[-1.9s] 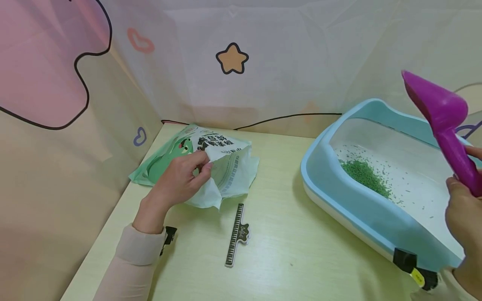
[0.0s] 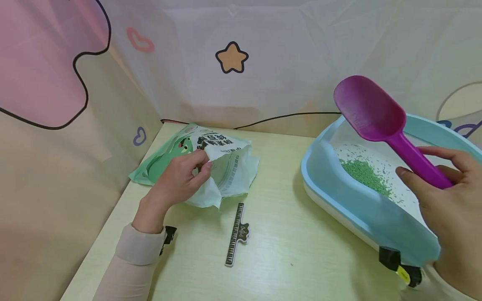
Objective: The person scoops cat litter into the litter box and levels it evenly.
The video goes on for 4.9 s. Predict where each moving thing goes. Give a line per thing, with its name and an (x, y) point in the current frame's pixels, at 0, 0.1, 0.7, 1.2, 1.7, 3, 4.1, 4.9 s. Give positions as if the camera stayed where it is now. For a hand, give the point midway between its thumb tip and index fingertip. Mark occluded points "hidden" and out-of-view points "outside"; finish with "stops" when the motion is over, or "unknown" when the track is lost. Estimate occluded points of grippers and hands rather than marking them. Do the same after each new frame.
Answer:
purple plastic scoop: (386, 127) (383, 128) (354, 130) (324, 148) (298, 167) (261, 189) (242, 187) (219, 174)
right hand: (405, 155) (403, 156) (382, 157) (354, 164) (326, 177) (279, 190) (259, 190) (231, 175)

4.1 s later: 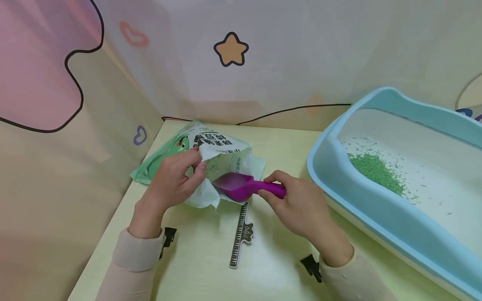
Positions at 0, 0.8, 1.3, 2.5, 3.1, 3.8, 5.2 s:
purple plastic scoop: (245, 186) (221, 174) (216, 168) (214, 164) (229, 164) hidden (227, 168)
right hand: (263, 189) (233, 174) (227, 167) (225, 165) (232, 170) (237, 168) (237, 178)

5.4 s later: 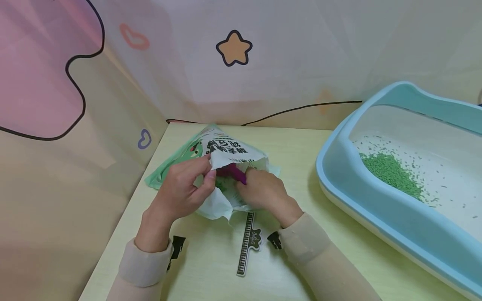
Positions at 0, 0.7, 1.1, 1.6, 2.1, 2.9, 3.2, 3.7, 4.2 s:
purple plastic scoop: (231, 171) (231, 173) (236, 167) (239, 167) (240, 167) (242, 170) (243, 169) (253, 168) (270, 180)
right hand: (243, 182) (247, 183) (257, 182) (259, 183) (255, 182) (258, 184) (260, 183) (273, 188) (297, 205)

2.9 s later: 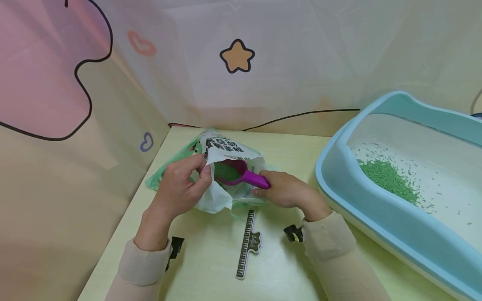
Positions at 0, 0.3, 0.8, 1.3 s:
purple plastic scoop: (242, 174) (243, 172) (253, 172) (270, 183)
right hand: (258, 187) (260, 187) (272, 192) (296, 209)

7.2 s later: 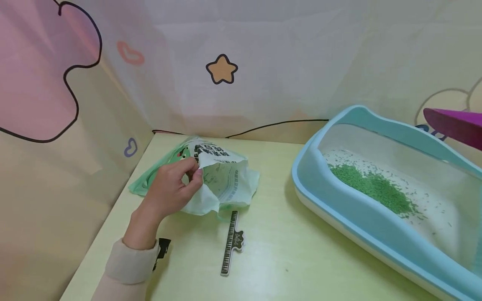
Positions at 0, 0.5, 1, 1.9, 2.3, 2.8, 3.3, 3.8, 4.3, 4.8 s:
purple plastic scoop: hidden hidden hidden (258, 188) (241, 193) (221, 189) hidden hidden hidden hidden

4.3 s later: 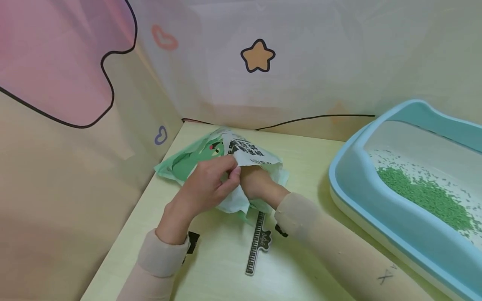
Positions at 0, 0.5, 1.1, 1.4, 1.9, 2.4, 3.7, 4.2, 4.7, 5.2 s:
purple plastic scoop: hidden hidden (241, 176) (240, 176) (246, 172) (251, 169) (274, 183) (284, 189) (305, 195) (337, 195)
left hand: (236, 173) (236, 173) (231, 168) (227, 166) (222, 164) (221, 164) (222, 164) stops
right hand: (240, 182) (242, 181) (237, 178) (244, 181) (262, 183) (270, 180) (299, 199) (311, 207) (337, 217) (369, 219)

